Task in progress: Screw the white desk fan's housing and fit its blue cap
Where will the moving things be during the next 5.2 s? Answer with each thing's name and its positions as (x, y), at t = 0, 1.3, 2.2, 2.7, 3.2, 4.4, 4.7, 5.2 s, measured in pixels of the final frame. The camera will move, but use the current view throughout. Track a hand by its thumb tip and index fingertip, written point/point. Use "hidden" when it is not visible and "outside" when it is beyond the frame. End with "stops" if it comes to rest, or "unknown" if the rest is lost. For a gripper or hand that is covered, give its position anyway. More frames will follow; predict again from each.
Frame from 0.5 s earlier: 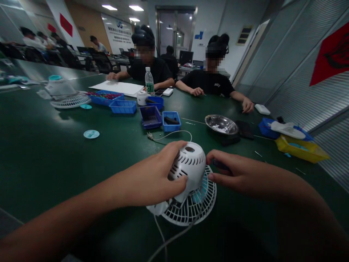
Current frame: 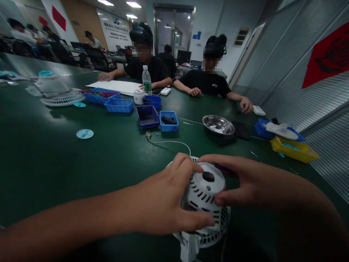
white desk fan with blue blades: (204, 202) (196, 196) (200, 191) (206, 197) (210, 203) (209, 198) stops
screwdriver with dark blue handle: (226, 170) (226, 162) (227, 164) (227, 165) (227, 166) (281, 152) (270, 158) (251, 170)
left hand: (211, 224)/(203, 176) (175, 155)/(180, 157) unknown
right hand: (210, 204)/(192, 164) (210, 171)/(203, 163) (213, 170)/(205, 166) (211, 170)/(203, 167) (212, 172)/(204, 170) (309, 129)/(281, 145) unknown

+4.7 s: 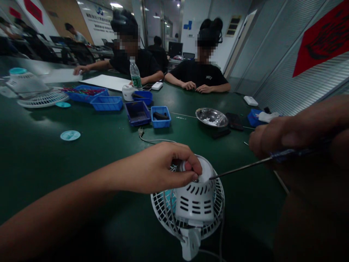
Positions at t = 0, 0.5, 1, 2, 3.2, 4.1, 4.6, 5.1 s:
screwdriver with dark blue handle: (266, 146) (243, 162) (241, 162) (233, 158) (222, 156) (222, 150) (222, 154) (223, 157)
left hand: (192, 176)/(198, 179) (185, 169)/(190, 170) (156, 147)/(160, 148) (189, 188)/(205, 168) (193, 196)/(201, 188) (188, 188)/(193, 181) (190, 194)/(195, 187) (191, 194)/(194, 188)

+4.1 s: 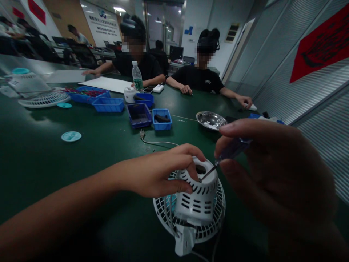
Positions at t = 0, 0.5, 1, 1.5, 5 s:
white desk fan with blue blades: (192, 199) (192, 200) (193, 200) (193, 200) (202, 207)
left hand: (190, 191)/(195, 184) (192, 197)/(197, 190) (193, 197)/(197, 191) (193, 196)/(198, 191) (202, 139)/(197, 151)
right hand: (217, 167)/(220, 132) (221, 167)/(222, 133) (223, 173)/(218, 140) (217, 171)/(220, 133) unknown

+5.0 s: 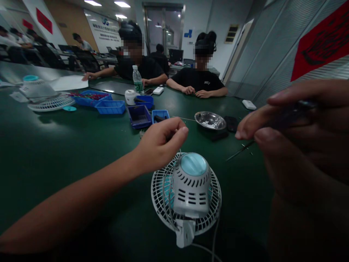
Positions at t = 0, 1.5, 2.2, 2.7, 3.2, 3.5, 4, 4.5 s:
white desk fan with blue blades: (189, 193) (182, 189) (181, 191) (180, 189) (180, 189) (180, 189) (179, 189) (193, 191)
left hand: (190, 134)/(186, 146) (193, 169)/(196, 160) (190, 166)/(202, 169) (194, 171)/(195, 160) (193, 163)/(197, 166) (185, 162)/(196, 164) (199, 167)/(182, 163) (214, 196)/(206, 148)

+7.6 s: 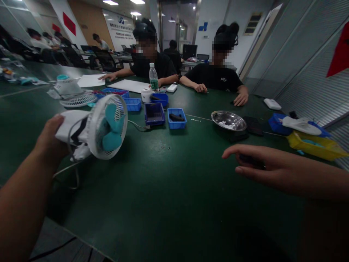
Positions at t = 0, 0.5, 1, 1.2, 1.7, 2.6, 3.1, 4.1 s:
white desk fan with blue blades: hidden (158, 166) (185, 188) (184, 188) (193, 193) (231, 204) (226, 203) (233, 200)
round light blue cap: hidden (78, 132) (78, 132) (78, 132) (78, 132) (78, 132) (78, 132) (178, 156)
screwdriver with dark blue handle: (252, 161) (255, 164) (251, 166) (249, 167) (246, 167) (250, 159) (250, 163) (259, 162)
right hand: (233, 169)/(222, 158) (237, 173)/(224, 160) (232, 175)/(219, 162) (229, 176)/(217, 162) (228, 177)/(213, 164) (229, 170)/(220, 164) (231, 174)/(223, 171) (239, 167)/(233, 174)

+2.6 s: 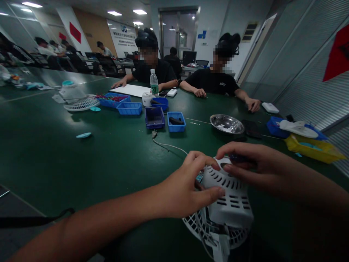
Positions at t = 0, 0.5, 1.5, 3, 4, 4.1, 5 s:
white desk fan with blue blades: (224, 202) (220, 202) (226, 199) (211, 192) (211, 190) (212, 189) (209, 192)
round light blue cap: (83, 135) (83, 135) (176, 157) (192, 151) stops
screwdriver with dark blue handle: (241, 159) (242, 164) (249, 162) (259, 159) (266, 172) (270, 176) (250, 158)
left hand: (225, 196)/(220, 174) (126, 123)/(124, 121) (173, 163)/(176, 160) (215, 206)/(223, 166) (217, 204)/(224, 164) (218, 202)/(224, 162) (221, 203)/(223, 159)
right hand: (221, 170)/(215, 165) (224, 174)/(218, 172) (231, 167)/(226, 175) (262, 159)/(251, 159) (243, 180)/(242, 181) (244, 184)/(247, 186) (229, 166)/(240, 144)

